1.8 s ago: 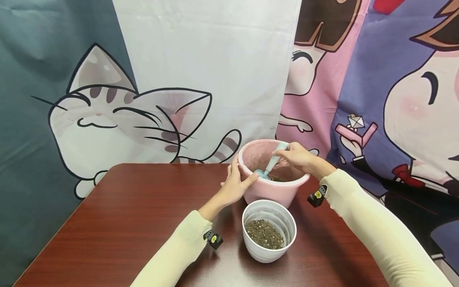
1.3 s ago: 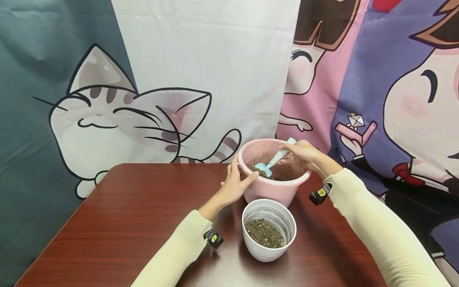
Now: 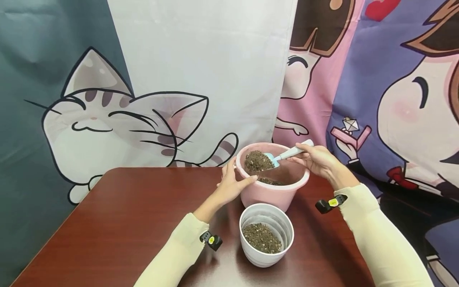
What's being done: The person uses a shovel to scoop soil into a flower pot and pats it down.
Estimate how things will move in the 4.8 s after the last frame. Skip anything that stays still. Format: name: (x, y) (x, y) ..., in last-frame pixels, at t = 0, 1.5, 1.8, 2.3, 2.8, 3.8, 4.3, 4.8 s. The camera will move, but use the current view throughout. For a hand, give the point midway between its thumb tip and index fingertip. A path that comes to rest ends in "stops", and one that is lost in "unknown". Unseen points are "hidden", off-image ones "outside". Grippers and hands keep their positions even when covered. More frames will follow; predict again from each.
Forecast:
light blue plastic shovel: (280, 157) (296, 166) (297, 180) (289, 214) (289, 206) (290, 199) (303, 165) (276, 154)
left hand: (245, 165) (257, 226) (258, 227) (258, 226) (258, 227) (258, 227) (241, 191) (243, 166)
right hand: (295, 147) (314, 153) (315, 167) (303, 199) (299, 193) (301, 185) (322, 146) (286, 141)

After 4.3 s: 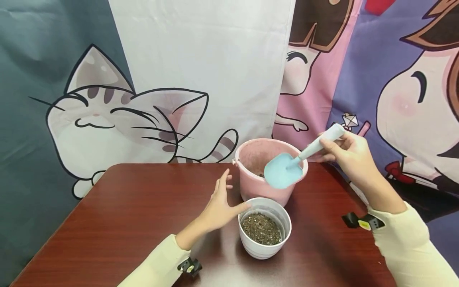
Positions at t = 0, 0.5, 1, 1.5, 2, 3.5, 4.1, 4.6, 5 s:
light blue plastic shovel: (300, 159) (275, 149) (266, 158) (268, 161) (264, 165) (263, 170) (266, 168) (267, 162) (268, 159)
left hand: (240, 185) (242, 161) (246, 161) stops
right hand: (319, 140) (285, 136) (268, 147) (270, 150) (264, 150) (266, 160) (270, 153) (277, 146) (280, 143)

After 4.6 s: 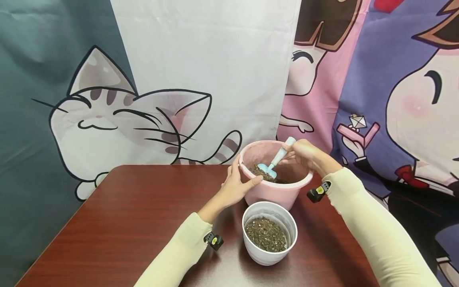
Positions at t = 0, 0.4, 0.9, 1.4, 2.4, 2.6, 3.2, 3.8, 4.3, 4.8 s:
light blue plastic shovel: (272, 165) (273, 162) (280, 156) (287, 153) (298, 182) (296, 198) (291, 214) (294, 202) (297, 193) (300, 161)
left hand: (250, 164) (250, 164) (248, 165) (253, 209) (261, 225) (260, 225) (261, 225) (260, 225) (260, 224) (248, 192)
right hand: (282, 149) (285, 146) (296, 141) (304, 140) (315, 166) (313, 181) (302, 197) (304, 191) (314, 172) (322, 142)

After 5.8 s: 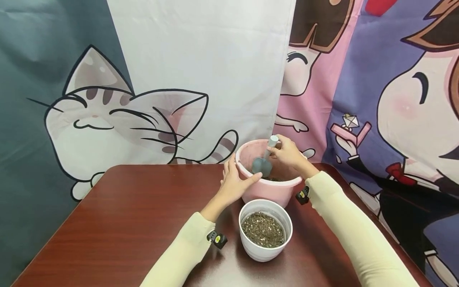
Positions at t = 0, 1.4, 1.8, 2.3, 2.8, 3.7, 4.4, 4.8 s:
light blue plastic shovel: (265, 156) (262, 168) (261, 170) (262, 172) (263, 171) (266, 167) (269, 160) (275, 155)
right hand: (268, 145) (261, 161) (261, 165) (262, 166) (264, 163) (273, 150) (280, 144) (289, 139)

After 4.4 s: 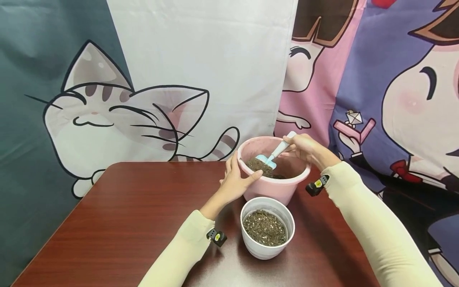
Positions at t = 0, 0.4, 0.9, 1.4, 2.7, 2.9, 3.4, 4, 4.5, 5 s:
light blue plastic shovel: (271, 158) (278, 152) (283, 148) (290, 155) (287, 203) (287, 201) (287, 203) (287, 200) (292, 192) (294, 159)
left hand: (248, 159) (248, 159) (248, 177) (257, 213) (260, 221) (260, 221) (261, 221) (260, 221) (259, 220) (244, 188)
right hand: (283, 141) (292, 136) (299, 134) (307, 140) (302, 185) (300, 183) (298, 185) (302, 179) (307, 169) (314, 137)

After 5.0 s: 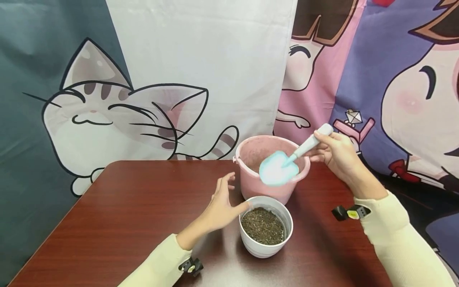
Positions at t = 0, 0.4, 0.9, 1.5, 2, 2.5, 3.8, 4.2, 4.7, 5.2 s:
light blue plastic shovel: (293, 158) (282, 141) (267, 152) (270, 155) (269, 157) (275, 165) (274, 167) (273, 169) (267, 168) (265, 165)
left hand: (243, 187) (243, 167) (245, 158) stops
right hand: (313, 136) (299, 125) (273, 137) (271, 141) (271, 144) (272, 148) (273, 154) (269, 153) (267, 149) (270, 149)

